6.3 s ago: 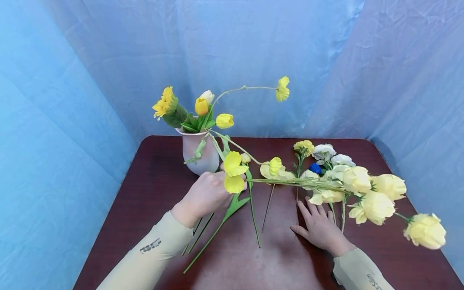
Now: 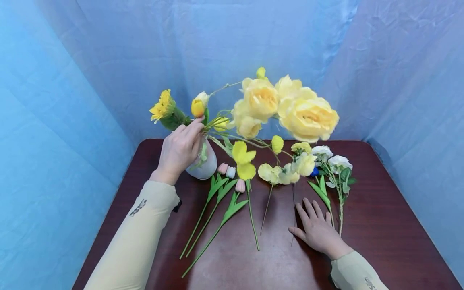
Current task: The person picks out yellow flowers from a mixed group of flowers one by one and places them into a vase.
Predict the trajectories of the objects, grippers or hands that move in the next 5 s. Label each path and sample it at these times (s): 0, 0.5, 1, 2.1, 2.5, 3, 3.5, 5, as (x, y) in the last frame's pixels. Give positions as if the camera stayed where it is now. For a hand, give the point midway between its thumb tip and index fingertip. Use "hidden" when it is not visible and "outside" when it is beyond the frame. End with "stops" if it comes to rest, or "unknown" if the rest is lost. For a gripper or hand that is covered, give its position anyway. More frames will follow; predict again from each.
pale yellow rose spray: hidden (257, 122) (251, 114) (198, 105) (191, 115) (227, 105) (219, 107) (179, 102)

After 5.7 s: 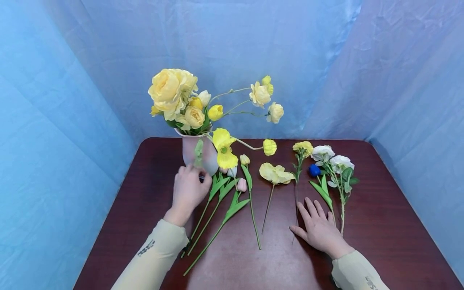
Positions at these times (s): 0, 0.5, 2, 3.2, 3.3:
pale yellow orchid stem: (276, 176) (276, 176) (295, 176) (328, 201) (330, 200)
left hand: (206, 176) (242, 193) (272, 191) stops

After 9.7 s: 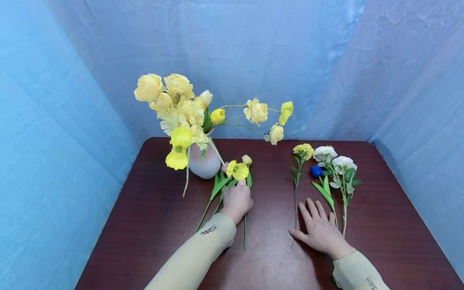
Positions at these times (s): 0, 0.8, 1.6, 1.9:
pale yellow tulip: (249, 185) (267, 191) (290, 174) (289, 162)
left hand: (248, 197) (258, 201) (265, 179) (262, 166)

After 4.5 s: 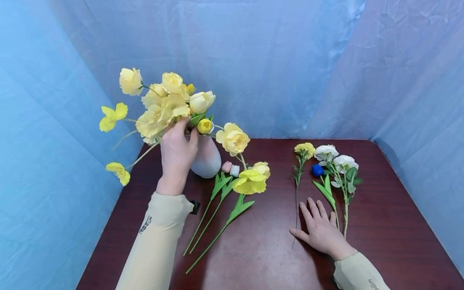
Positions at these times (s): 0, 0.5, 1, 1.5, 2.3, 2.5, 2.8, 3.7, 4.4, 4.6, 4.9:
yellow carnation: (300, 168) (300, 168) (300, 168) (300, 168) (300, 168) (298, 169) (285, 167) (278, 162) (288, 171) (292, 169) (317, 172)
left hand: (196, 124) (196, 125) (208, 151) (238, 181) (299, 215) (300, 218) (292, 216) (264, 199) (257, 193) (262, 189) (271, 182)

